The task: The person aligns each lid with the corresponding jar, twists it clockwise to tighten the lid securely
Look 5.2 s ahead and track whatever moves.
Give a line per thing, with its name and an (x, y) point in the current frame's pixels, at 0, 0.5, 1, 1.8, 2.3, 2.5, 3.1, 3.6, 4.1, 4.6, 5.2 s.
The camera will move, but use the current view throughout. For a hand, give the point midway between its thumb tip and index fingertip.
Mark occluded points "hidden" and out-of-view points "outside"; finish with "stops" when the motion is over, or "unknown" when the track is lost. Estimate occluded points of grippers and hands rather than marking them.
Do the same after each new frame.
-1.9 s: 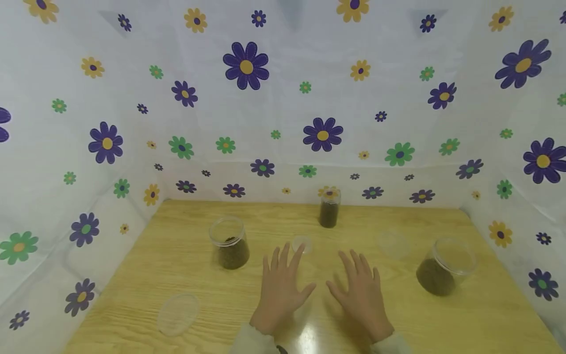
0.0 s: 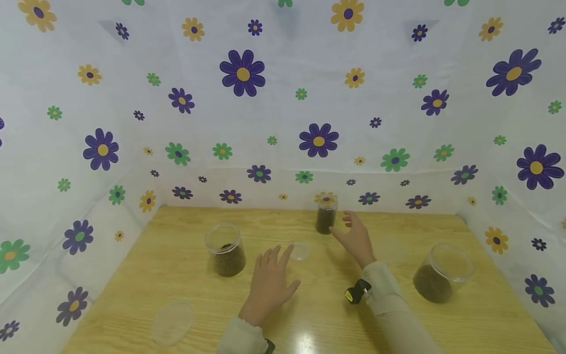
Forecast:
left hand: (287, 256) (289, 250) (290, 244) (297, 243) (296, 246) (296, 247) stops
right hand: (325, 217) (318, 209) (315, 208) (315, 209) (315, 209) (315, 209) (314, 209) (314, 210) (315, 211) (315, 213) (316, 217)

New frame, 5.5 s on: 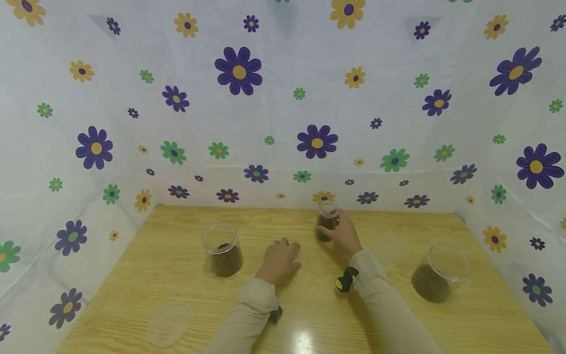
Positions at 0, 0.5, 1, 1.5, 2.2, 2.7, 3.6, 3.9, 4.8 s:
small clear jar with dark contents: (327, 222) (327, 224) (328, 228) (330, 234) (330, 244) (330, 249) (329, 250) (327, 250) (324, 252)
left hand: (290, 250) (289, 249) (287, 251) (287, 253) (286, 253) (286, 253) (286, 247) (286, 243) (295, 237)
right hand: (314, 217) (313, 217) (314, 221) (315, 229) (316, 240) (316, 246) (314, 247) (315, 247) (312, 251)

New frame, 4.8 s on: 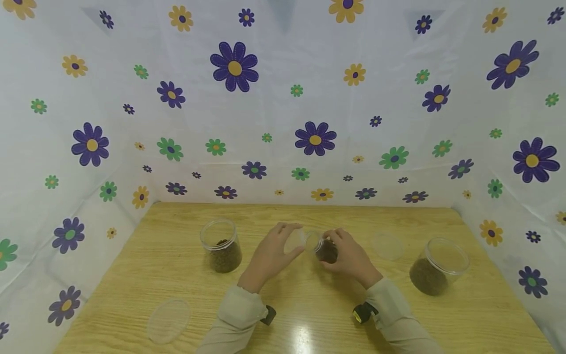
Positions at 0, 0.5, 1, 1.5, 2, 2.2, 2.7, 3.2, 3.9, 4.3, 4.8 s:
small clear round lid: (296, 240) (299, 244) (302, 248) (304, 250) stops
left hand: (294, 232) (298, 237) (300, 240) (301, 243) (302, 244) (302, 244) (302, 244) (302, 245) (302, 246) (300, 243) (297, 243)

